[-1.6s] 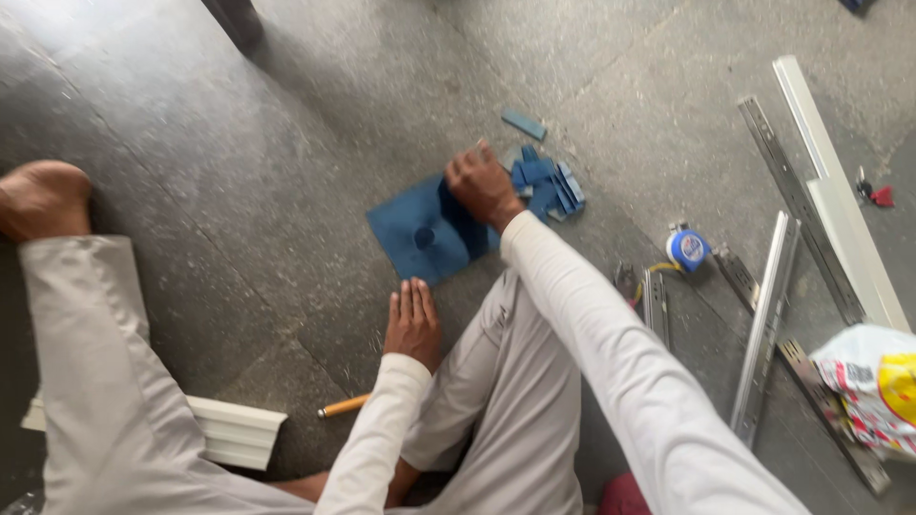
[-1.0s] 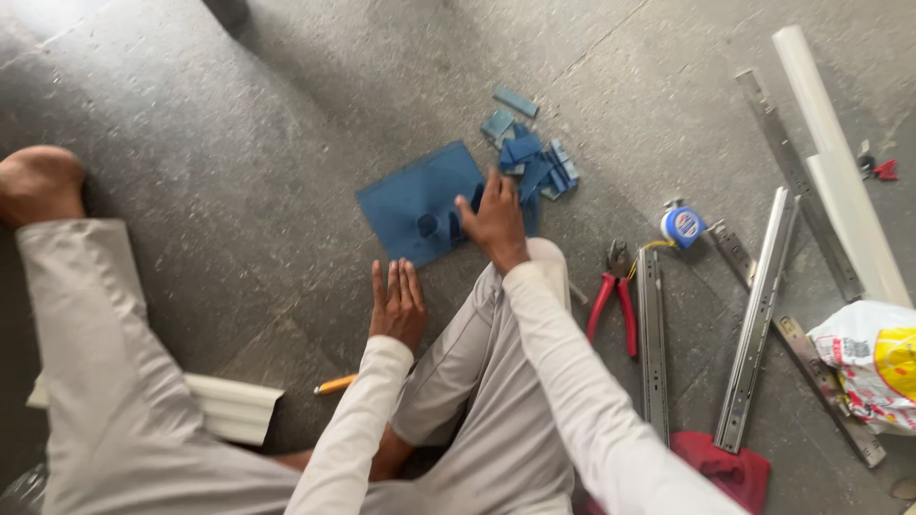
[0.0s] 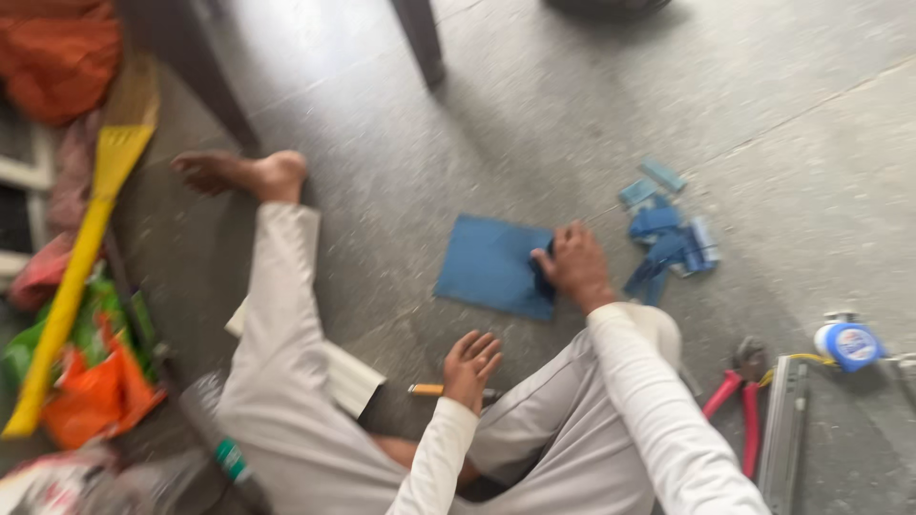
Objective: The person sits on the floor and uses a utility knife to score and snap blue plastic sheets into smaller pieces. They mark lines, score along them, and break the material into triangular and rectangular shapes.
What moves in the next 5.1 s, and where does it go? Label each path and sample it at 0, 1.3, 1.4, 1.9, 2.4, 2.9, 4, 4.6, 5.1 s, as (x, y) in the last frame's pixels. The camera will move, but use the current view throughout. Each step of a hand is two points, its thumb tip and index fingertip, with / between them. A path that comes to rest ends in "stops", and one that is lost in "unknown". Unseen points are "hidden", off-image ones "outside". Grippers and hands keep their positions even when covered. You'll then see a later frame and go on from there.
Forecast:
blue rectangular sheet: (501, 266) (469, 295) (469, 295) (458, 297) stops
yellow-handled scoring cutter: (437, 391) (437, 391) (437, 391) (448, 385) (432, 356) (421, 364) (416, 347) (421, 365) (391, 404)
left hand: (484, 354)/(477, 328) (440, 342)/(428, 329) (436, 342)/(426, 331) (447, 411)/(444, 381) (449, 386)/(441, 382) (477, 386)/(471, 370) (495, 387)/(479, 351) (474, 356)/(474, 344) (473, 362)/(470, 347)
right hand: (535, 253)/(564, 233) (516, 323)/(541, 303) (515, 324)/(540, 302) (511, 314)/(528, 307) (517, 366)/(509, 337) (496, 378)/(480, 369) (512, 325)/(530, 284) (523, 327)/(483, 336) (473, 385)/(461, 355)

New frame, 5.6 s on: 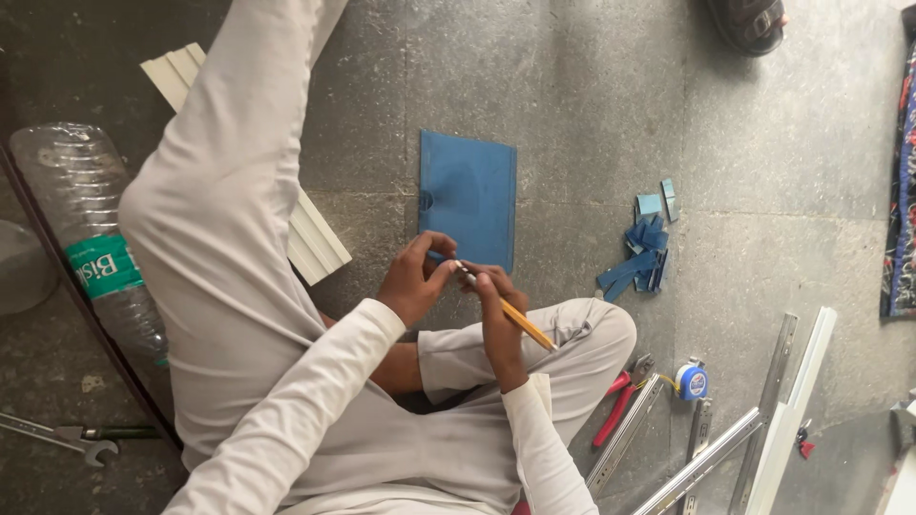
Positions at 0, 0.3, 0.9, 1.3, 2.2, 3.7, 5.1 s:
yellow-handled scoring cutter: (510, 309) (507, 237) (476, 150) (476, 149) (470, 135) (479, 138) (491, 164)
left hand: (452, 266)/(450, 249) (447, 266)/(446, 237) (447, 271)/(447, 239) (446, 282)/(448, 245) (452, 284)/(449, 240) (482, 216)/(469, 194) (471, 223)/(464, 205)
right hand: (482, 279)/(465, 266) (481, 209)/(463, 213) (441, 113)/(430, 117) (437, 120)/(433, 123) (437, 111)/(441, 124) (440, 116)/(450, 128) (458, 143)/(460, 152)

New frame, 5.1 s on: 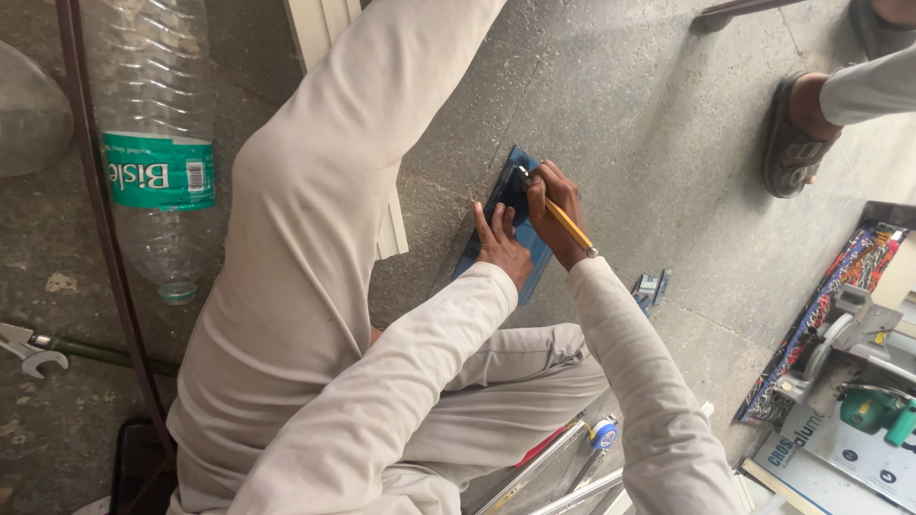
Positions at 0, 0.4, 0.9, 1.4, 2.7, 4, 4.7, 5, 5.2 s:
blue rectangular sheet: (515, 222) (515, 222) (515, 222) (515, 222) (515, 222) (515, 222) (515, 222) (519, 231) (539, 225)
yellow-handled scoring cutter: (558, 213) (558, 224) (559, 240) (558, 263) (556, 314) (554, 350) (546, 393) (542, 384) (541, 382)
left hand: (510, 253)/(507, 229) (497, 262)/(503, 246) (500, 256)/(503, 244) (507, 249)/(508, 237) (492, 259)/(497, 257) (479, 261)/(486, 265) (475, 238)/(503, 211) (473, 253)/(508, 213) (499, 244)/(532, 202)
right hand: (539, 179)/(534, 186) (536, 188)/(535, 196) (541, 205)/(536, 210) (539, 227)/(534, 233) (539, 280)/(537, 288) (537, 319)/(537, 326) (544, 353)/(524, 355) (544, 346)/(524, 346) (545, 345)/(526, 342)

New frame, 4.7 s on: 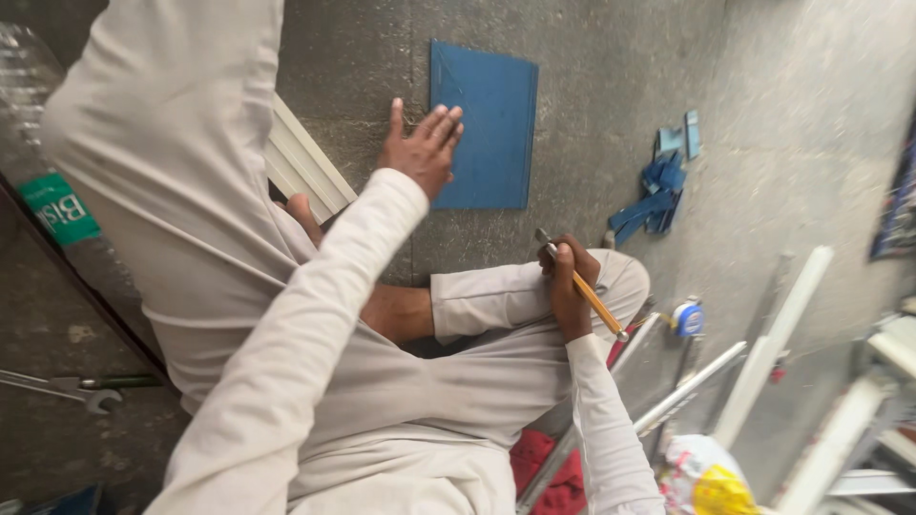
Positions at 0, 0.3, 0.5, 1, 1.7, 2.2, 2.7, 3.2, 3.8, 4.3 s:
blue rectangular sheet: (481, 126) (483, 127) (502, 111) (508, 116) (506, 142) (498, 136) (491, 128) stops
yellow-handled scoring cutter: (582, 286) (574, 278) (573, 276) (580, 271) (546, 261) (530, 123) (521, 91) (528, 90) (530, 72) (532, 89)
left hand: (448, 158)/(467, 117) (453, 174)/(470, 116) (476, 153)/(489, 92) (505, 178)/(480, 123) (468, 185)/(464, 132) (485, 157)/(472, 124) (492, 170)/(482, 141) (498, 165)/(484, 141) (491, 168)/(484, 145) (493, 171)/(483, 150)
right hand: (565, 245)/(546, 256) (560, 237)/(542, 247) (561, 236)/(542, 242) (571, 229)/(547, 235) (532, 223)/(527, 230) (494, 80)/(490, 95) (483, 50)/(483, 66) (491, 58)/(492, 72) (488, 52)/(502, 62) (492, 61)/(488, 65)

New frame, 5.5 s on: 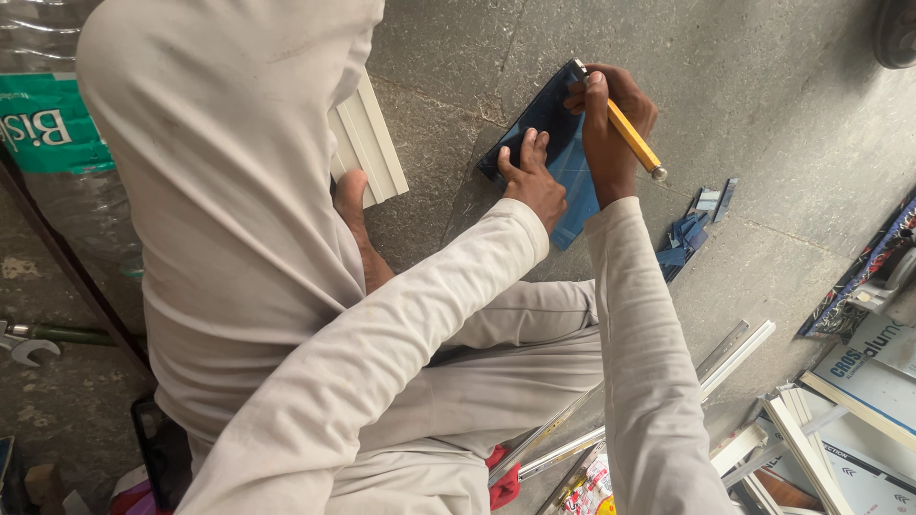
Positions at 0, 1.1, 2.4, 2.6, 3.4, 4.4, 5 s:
yellow-handled scoring cutter: (621, 122) (620, 119) (617, 123) (618, 124) (614, 156) (607, 224) (598, 271)
left hand: (546, 190)/(535, 162) (536, 192)/(533, 166) (541, 184)/(537, 143) (540, 184)/(537, 145) (547, 192)/(535, 156) (551, 193)/(535, 168) (535, 187)/(535, 160)
right hand: (597, 72)/(582, 69) (601, 68)/(587, 75) (600, 78)/(587, 79) (600, 83)/(589, 82) (596, 117)/(585, 115) (589, 186)/(581, 180) (582, 238)/(575, 232)

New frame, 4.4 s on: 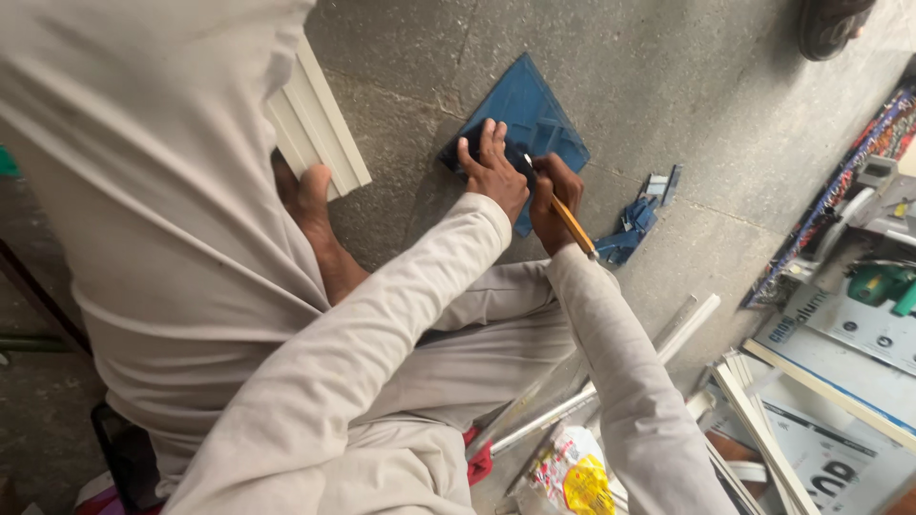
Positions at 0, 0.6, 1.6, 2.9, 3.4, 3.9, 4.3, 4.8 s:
yellow-handled scoring cutter: (561, 209) (555, 254) (580, 295) hidden hidden hidden outside (587, 429)
left hand: (509, 180)/(493, 156) (494, 175)/(493, 148) (505, 166)/(502, 128) (317, 301)/(369, 283) (346, 324)/(341, 320) (341, 349)/(389, 340) (375, 362)/(403, 339) (396, 354)/(447, 318)
right hand: (544, 173)/(536, 168) (539, 223)/(533, 217) (573, 253)/(558, 243) (354, 208)/(384, 194) (465, 293)/(483, 284) (685, 429)/(669, 400) outside (577, 427)/(510, 431)

